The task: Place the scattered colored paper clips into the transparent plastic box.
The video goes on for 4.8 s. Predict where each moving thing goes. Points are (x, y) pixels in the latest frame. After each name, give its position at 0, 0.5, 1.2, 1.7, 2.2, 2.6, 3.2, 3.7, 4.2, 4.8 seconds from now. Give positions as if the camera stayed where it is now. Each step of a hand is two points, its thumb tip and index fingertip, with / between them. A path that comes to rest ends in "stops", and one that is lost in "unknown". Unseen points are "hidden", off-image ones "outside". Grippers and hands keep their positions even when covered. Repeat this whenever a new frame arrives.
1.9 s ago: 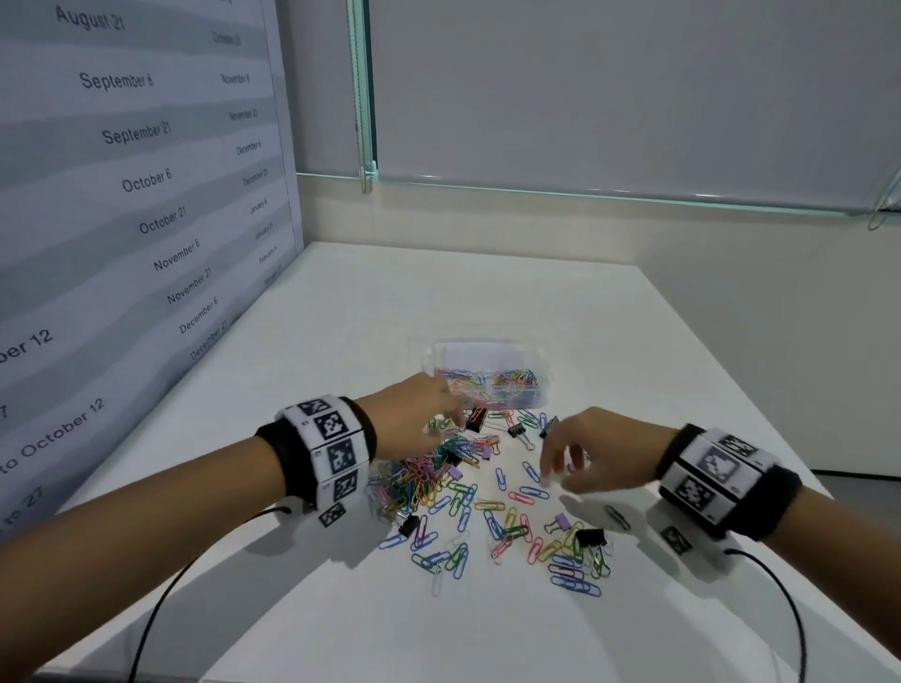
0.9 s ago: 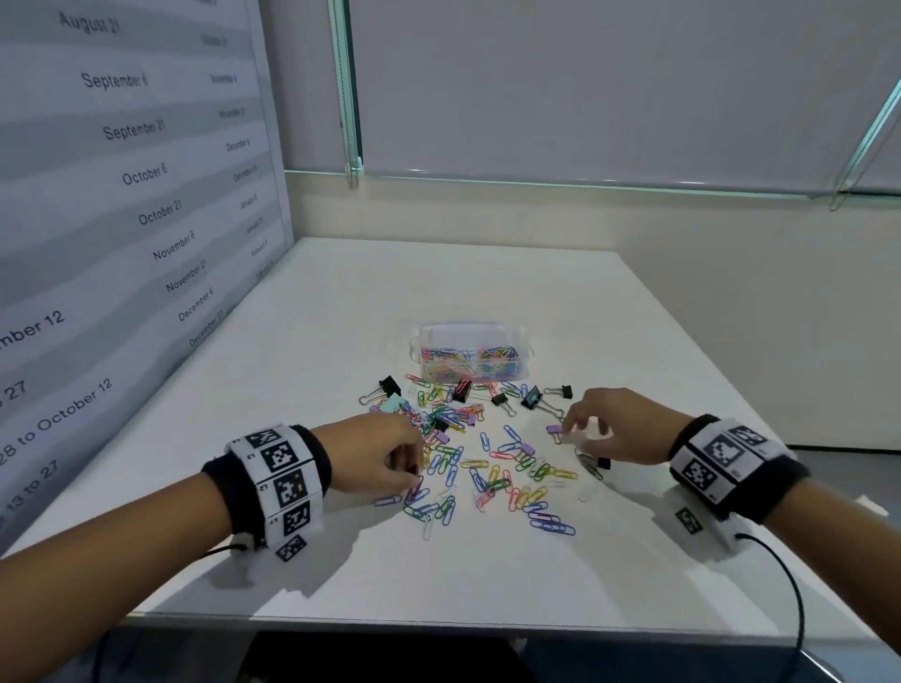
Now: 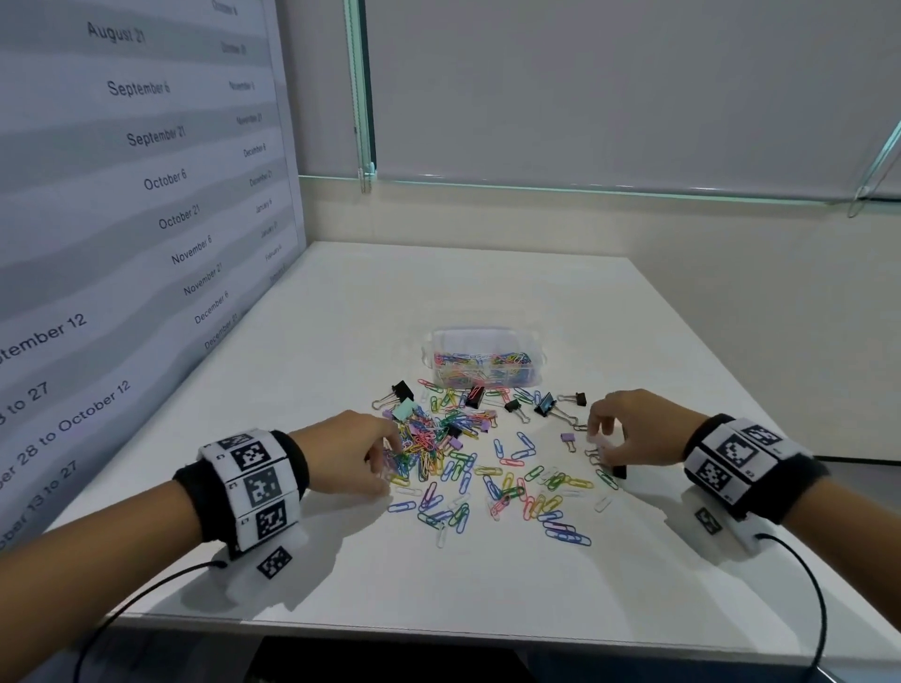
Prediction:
bunch of colored paper clips: (535, 500) (521, 492) (511, 434) (508, 332) (499, 367) hidden hidden hidden hidden hidden
left hand: (393, 482)/(407, 451) (455, 503)/(461, 453) (501, 498)/(491, 433) (489, 439)/(497, 436) (462, 335)/(475, 336) (468, 358)/(474, 361) (468, 499)/(482, 468) (474, 470)/(473, 470) (475, 469)/(474, 468) (462, 371)/(467, 372)
right hand: (597, 454)/(592, 439) (544, 517)/(515, 442) (516, 434)/(509, 431) (512, 335)/(506, 329) (524, 354)/(514, 359) (528, 510)/(488, 447) (526, 420)/(513, 419) (524, 331)/(509, 324) (532, 516)/(503, 467) (508, 370)/(496, 363)

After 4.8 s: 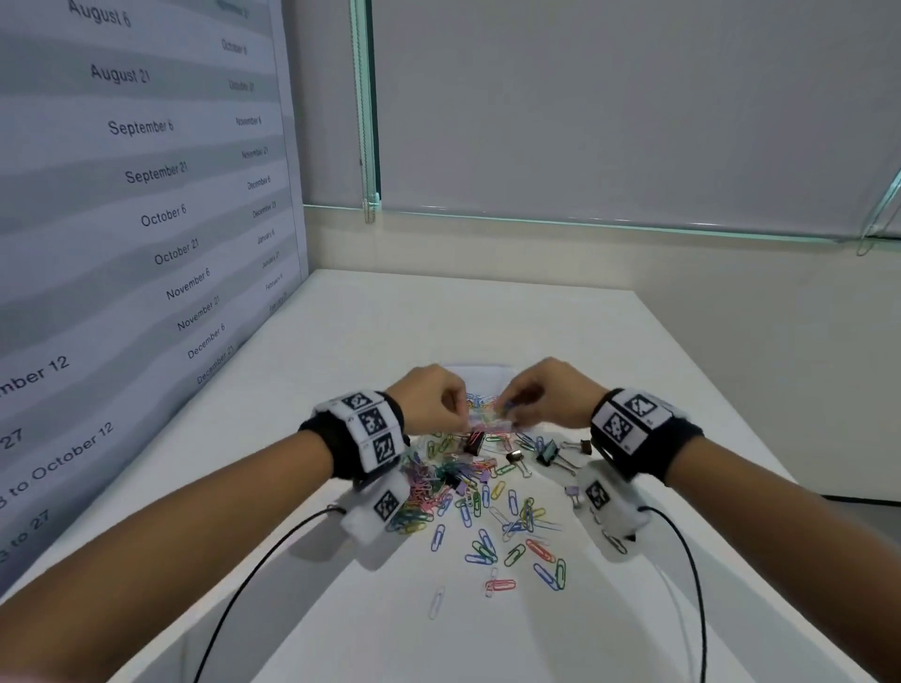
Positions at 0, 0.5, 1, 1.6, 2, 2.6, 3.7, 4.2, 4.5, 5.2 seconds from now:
left hand: (461, 418)/(466, 420) (458, 398)/(468, 393) (435, 616)/(461, 509) (488, 527)/(484, 509) (473, 476)/(477, 470) (454, 379)/(466, 377) (473, 497)/(463, 489) (465, 502)/(469, 491) (469, 495)/(474, 484) (476, 480)/(483, 471)
right hand: (509, 418)/(497, 410) (532, 383)/(501, 382) (557, 575)/(511, 492) (514, 528)/(500, 522) (519, 433)/(507, 430) (526, 397)/(505, 395) (497, 497)/(494, 464) (534, 477)/(533, 466) (560, 475)/(556, 467) (530, 546)/(515, 537)

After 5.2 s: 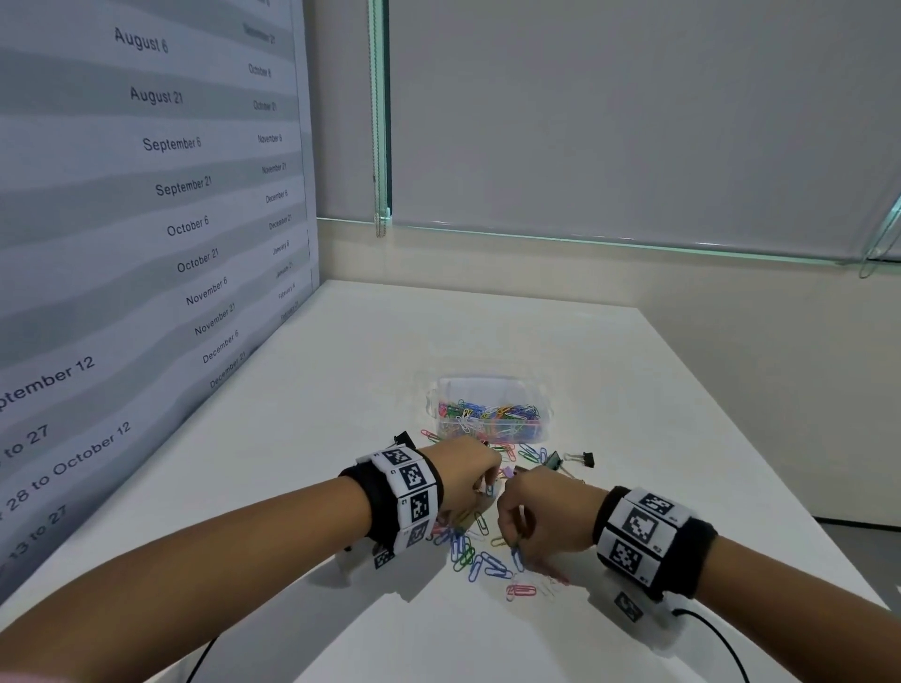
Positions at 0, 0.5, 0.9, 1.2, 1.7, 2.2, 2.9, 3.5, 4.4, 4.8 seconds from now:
small black binder clip: (451, 493) (451, 493) (451, 493) (451, 493) (447, 495) (447, 493) hidden hidden (474, 438) (485, 454)
small black binder clip: (516, 470) (516, 470) (527, 475) (535, 479) hidden hidden hidden hidden hidden hidden
left hand: (480, 489)/(487, 480) (482, 482)/(471, 484) (459, 453)/(462, 453) (407, 438)/(406, 443) (449, 509)/(468, 492) (451, 500)/(457, 489) (465, 463)/(462, 466) (434, 436)/(426, 448) (474, 420)/(484, 424) (490, 432)/(493, 439)
right hand: (532, 555)/(517, 545) (523, 400)/(515, 401) (514, 460)/(504, 466) (539, 484)/(530, 473) (524, 483)/(521, 478) (534, 500)/(526, 493) (522, 491)/(507, 477) (548, 460)/(551, 454) (486, 455)/(489, 447) (489, 464)/(491, 462)

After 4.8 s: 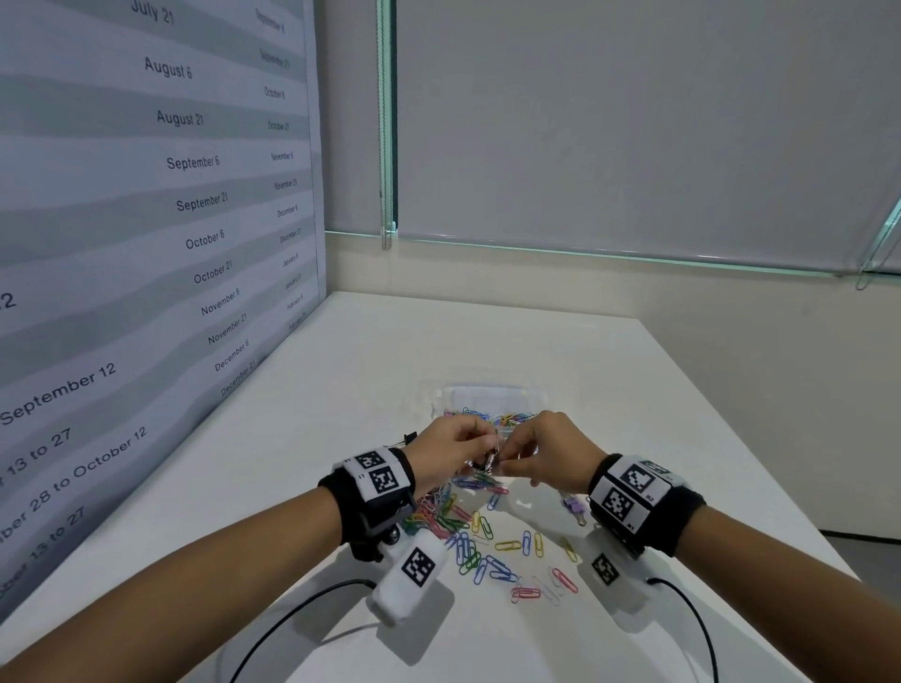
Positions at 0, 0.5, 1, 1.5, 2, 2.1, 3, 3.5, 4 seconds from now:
large black binder clip: (481, 457) (481, 457) (481, 457) (481, 457) (481, 457) (481, 457) (481, 457) (480, 462) (474, 497)
small black binder clip: (490, 459) (415, 432) (393, 445) (370, 459) stops
bunch of colored paper clips: hidden (475, 553) (475, 553) (488, 559) (517, 565) (518, 569) (491, 414) hidden hidden
left hand: (495, 438)/(498, 445) (414, 414)/(412, 425) (412, 446)/(407, 437) (453, 548)/(468, 517) (493, 606)/(514, 548) (493, 603)/(512, 561) (477, 398)/(487, 403) (466, 452)/(489, 450) (455, 478)/(481, 485)
right hand: (494, 469)/(495, 467) (524, 382)/(524, 391) (464, 506)/(455, 473) (513, 538)/(500, 526) (546, 598)/(513, 530) (536, 589)/(524, 550) (520, 418)/(506, 415) (521, 442)/(510, 442) (521, 504)/(508, 496)

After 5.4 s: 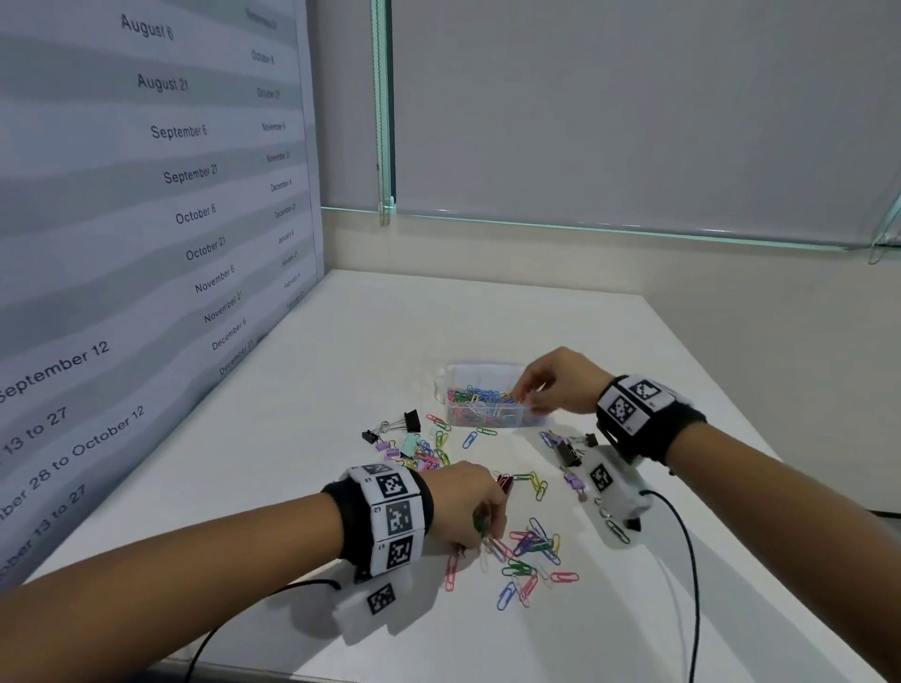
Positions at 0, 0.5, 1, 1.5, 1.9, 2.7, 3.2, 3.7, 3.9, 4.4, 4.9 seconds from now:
large black binder clip: (504, 486) (504, 486) (504, 486) (503, 497) (515, 497) (477, 489) (424, 412) (411, 421) stops
large black binder clip: (411, 421) (411, 421) (411, 421) (411, 421) (411, 421) (411, 421) (411, 421) (379, 419) stops
left hand: (477, 534)/(494, 530) (470, 478)/(482, 482) (471, 386)/(486, 388) (472, 494)/(481, 472) (496, 486)/(490, 478) (459, 494)/(447, 495) (405, 405)/(413, 404) (383, 417)/(380, 409) (417, 438)/(420, 421) (447, 480)/(469, 465) (461, 577)/(485, 491)
right hand: (530, 399)/(519, 401) (529, 417)/(515, 414) (516, 500)/(508, 471) (503, 481)/(505, 478) (537, 376)/(530, 380) (502, 456)/(494, 459) (478, 454)/(471, 461) (447, 444)/(434, 440) (468, 457)/(453, 457) (512, 470)/(501, 467) (559, 590)/(512, 490)

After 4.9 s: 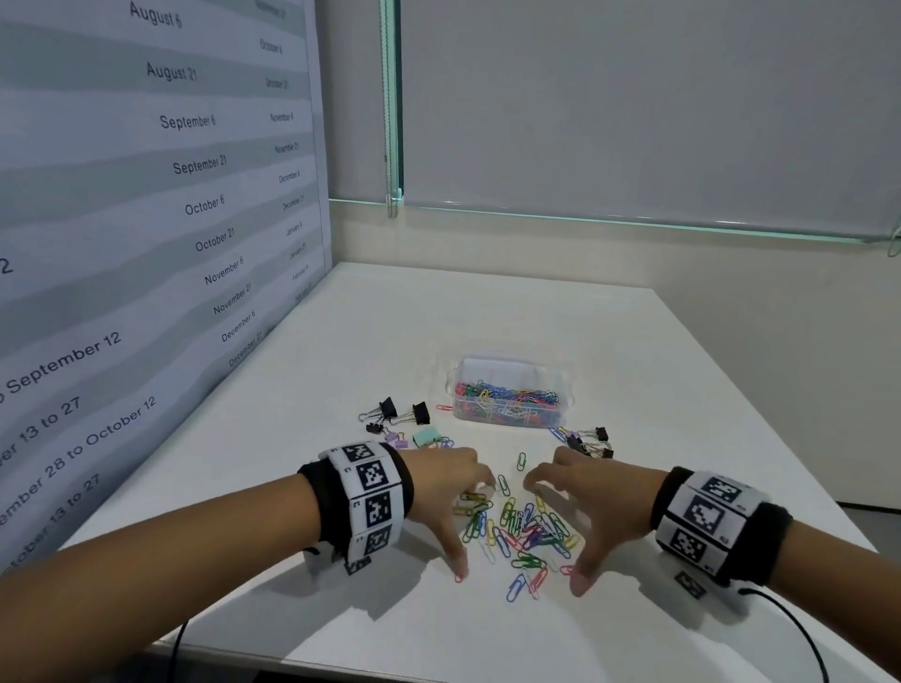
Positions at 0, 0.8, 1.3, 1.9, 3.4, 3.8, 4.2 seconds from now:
left hand: (471, 569)/(494, 484) (483, 487)/(493, 485) (486, 379)/(496, 377) (470, 450)/(483, 435) (400, 475)/(400, 446) (386, 485)/(401, 467) (368, 478)/(375, 456)
right hand: (569, 583)/(521, 483) (527, 436)/(525, 435) (547, 380)/(518, 379) (529, 485)/(505, 477) (446, 495)/(435, 488) (439, 505)/(416, 473) (457, 493)/(447, 494)

